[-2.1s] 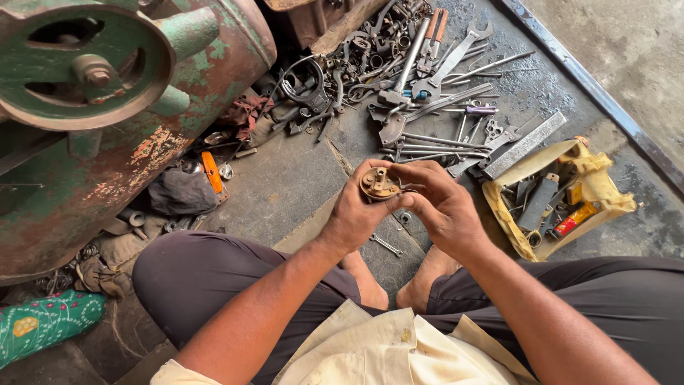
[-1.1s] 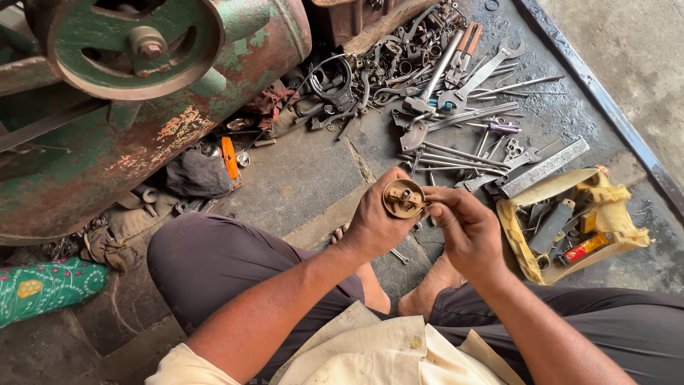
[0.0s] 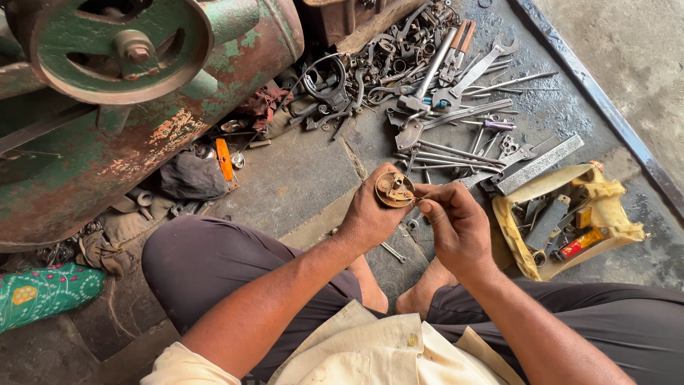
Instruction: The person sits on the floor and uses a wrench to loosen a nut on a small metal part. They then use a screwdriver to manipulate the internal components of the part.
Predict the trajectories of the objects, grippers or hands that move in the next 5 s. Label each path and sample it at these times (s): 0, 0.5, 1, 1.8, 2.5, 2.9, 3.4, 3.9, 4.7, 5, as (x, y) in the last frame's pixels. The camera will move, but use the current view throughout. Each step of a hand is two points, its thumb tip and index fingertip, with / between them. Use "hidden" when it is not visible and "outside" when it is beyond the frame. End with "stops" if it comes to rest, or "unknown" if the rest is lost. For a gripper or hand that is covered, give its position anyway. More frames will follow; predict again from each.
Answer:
round brass mechanical part: (394, 189) (392, 189) (391, 192) (390, 191) (393, 189) (389, 190) (390, 192) (391, 192) (393, 190) (380, 181)
left hand: (417, 202)/(400, 185) (415, 203)/(400, 187) (414, 204)/(396, 189) (407, 197)/(394, 184) (408, 198)/(392, 182) (406, 198)/(392, 184) (406, 199)/(392, 183) (408, 200)/(394, 185) (405, 199)/(394, 183) (404, 194)/(400, 197)
right hand: (424, 204)/(427, 205) (419, 207)/(421, 203) (421, 198)/(426, 200) (413, 208)/(421, 211) (413, 207)/(418, 208) (410, 211)/(417, 212) (410, 211)/(417, 212) (410, 210)/(421, 212) (411, 209)/(415, 207) (465, 167)/(442, 164)

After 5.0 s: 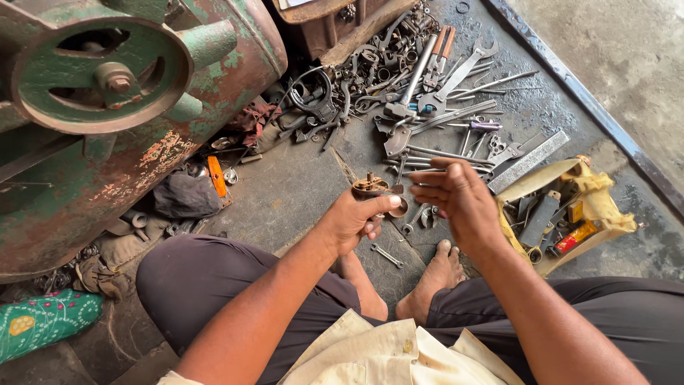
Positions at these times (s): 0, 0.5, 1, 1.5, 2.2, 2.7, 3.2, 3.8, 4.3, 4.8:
round brass mechanical part: (370, 187) (381, 203) (401, 187) (408, 204) (398, 203) (416, 206) (384, 168) (383, 161) (360, 138) outside
steel-handled hammer: (414, 78) (414, 78) (414, 78) (414, 78) (414, 78) (414, 78) (421, 38) (446, 54) (445, 75) (448, 79)
large open-end wrench: (457, 76) (457, 76) (457, 76) (457, 76) (457, 76) (457, 76) (457, 76) (478, 58) (471, 77) (471, 77)
left hand: (394, 199)/(391, 201) (365, 168)/(392, 205) (401, 201)/(393, 218) (423, 230)/(405, 171) (407, 220)/(399, 177) (426, 213)/(434, 174) (398, 166)/(395, 165) (393, 160)/(390, 158) (377, 141)/(367, 127) outside
right hand: (452, 169)/(431, 167) (404, 213)/(402, 198) (411, 210)/(403, 204) (424, 213)/(400, 198) (474, 163)/(471, 158) (429, 170)/(434, 167) (382, 92)/(380, 66) (415, 92)/(425, 76) (392, 126)/(404, 115) (395, 134)/(406, 111)

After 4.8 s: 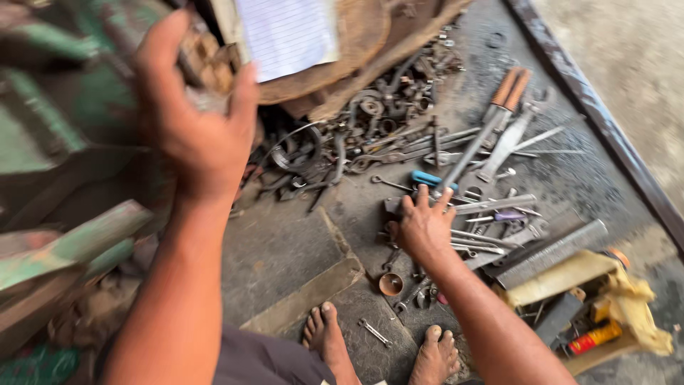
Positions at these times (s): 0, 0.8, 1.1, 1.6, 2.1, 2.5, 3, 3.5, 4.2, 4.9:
round brass mechanical part: (205, 62) (183, 50) (179, 49) (198, 44) (206, 46) (202, 64) hidden hidden outside outside
green-handled brush: hidden hidden hidden hidden outside (454, 115) (431, 367) outside outside outside
wooden board with papers: (297, 37) (294, 14) outside (304, 46) stops
steel-handled hammer: (462, 163) (448, 180) stops
left hand: (249, 88)/(186, 40) (236, 52)/(144, 15) (228, 48)/(137, 17) (241, 47)/(164, 10) (236, 42)/(169, 9) (247, 60)/(195, 31) (412, 376)/(416, 347) (314, 332)/(309, 317) (287, 356)/(315, 382) (314, 366)/(344, 376)
right hand: (391, 227)/(407, 198) (354, 61)/(352, 64) outside outside outside (448, 87)/(432, 97) (427, 381)/(438, 367) outside outside outside

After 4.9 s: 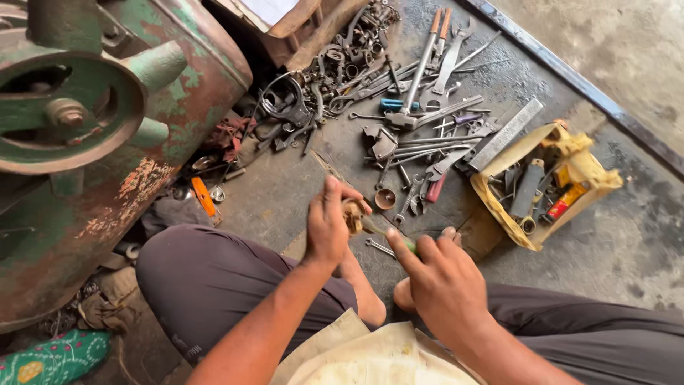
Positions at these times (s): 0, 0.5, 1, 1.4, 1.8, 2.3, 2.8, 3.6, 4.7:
round brass mechanical part: (353, 216) (340, 190) (341, 191) (349, 201) (355, 207) (341, 209) (360, 216) (349, 209) (357, 229)
green-handled brush: (391, 235) (386, 220) (381, 207) (379, 197) (367, 215) (397, 216) (370, 216) (377, 214) (412, 222)
left hand: (331, 177)/(360, 195) (321, 164)/(343, 179) (316, 171)/(348, 182) (320, 177)/(352, 193) (313, 175)/(357, 196) (303, 171)/(354, 200) (324, 175)/(369, 204) (313, 168)/(349, 201) (325, 190)/(373, 207)
right hand: (412, 253)/(386, 213) (421, 259)/(396, 234) (410, 263)/(392, 221) (403, 280)/(390, 217) (419, 251)/(393, 218) (431, 244)/(397, 218) (411, 243)/(387, 217) (425, 245)/(401, 216) (438, 249)/(407, 217)

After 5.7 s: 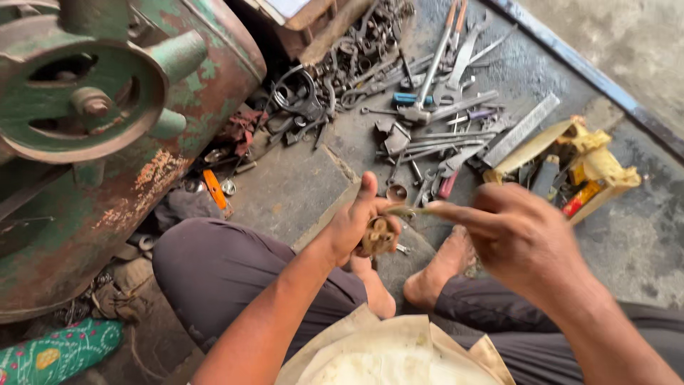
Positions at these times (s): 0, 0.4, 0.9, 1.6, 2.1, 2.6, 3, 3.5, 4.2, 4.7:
round brass mechanical part: (377, 235) (373, 241) (367, 231) (370, 220) (378, 226) (378, 230) (381, 205) (405, 215) (392, 207) (391, 209)
green-handled brush: (415, 211) (412, 223) (417, 208) (424, 223) (419, 213) (413, 209) (440, 192) (436, 180) (430, 212) (433, 222)
left hand: (361, 178)/(389, 231) (356, 178)/(389, 233) (343, 170)/(384, 222) (349, 168)/(379, 211) (369, 177)/(385, 218) (372, 183)/(385, 219) (370, 190)/(385, 186) (416, 237)/(412, 191) (405, 226)/(390, 200) (405, 228)/(389, 201)
right hand: (466, 237)/(428, 220) (460, 239)/(421, 216) (461, 231)/(430, 209) (461, 248)/(427, 222) (440, 234)/(420, 207) (437, 234)/(418, 203) (447, 222)/(439, 203) (438, 204)/(436, 188) (459, 245)/(436, 212) (463, 239)/(435, 215)

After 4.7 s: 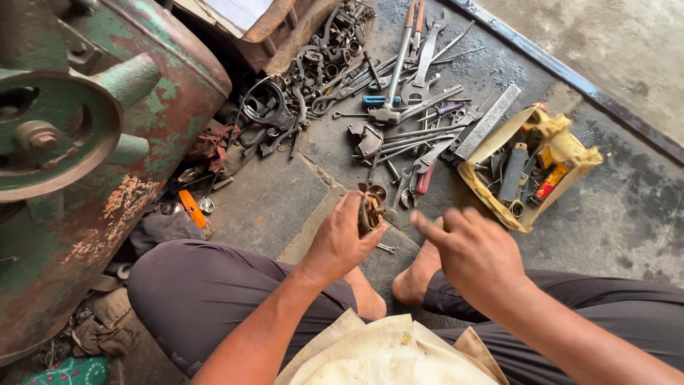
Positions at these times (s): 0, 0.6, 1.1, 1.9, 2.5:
round brass mechanical part: (370, 212) (377, 219) (378, 218) (373, 218) (380, 222)
green-handled brush: (411, 221) (411, 239) (420, 213) (416, 220) (414, 223)
left hand: (385, 230)/(367, 204) (383, 234)/(368, 202) (387, 232)/(382, 199) (370, 208)/(377, 192) (372, 212)/(385, 201)
right hand: (442, 235)/(413, 214) (439, 249)/(414, 235) (447, 239)/(423, 209) (442, 245)/(413, 215) (456, 245)/(424, 221)

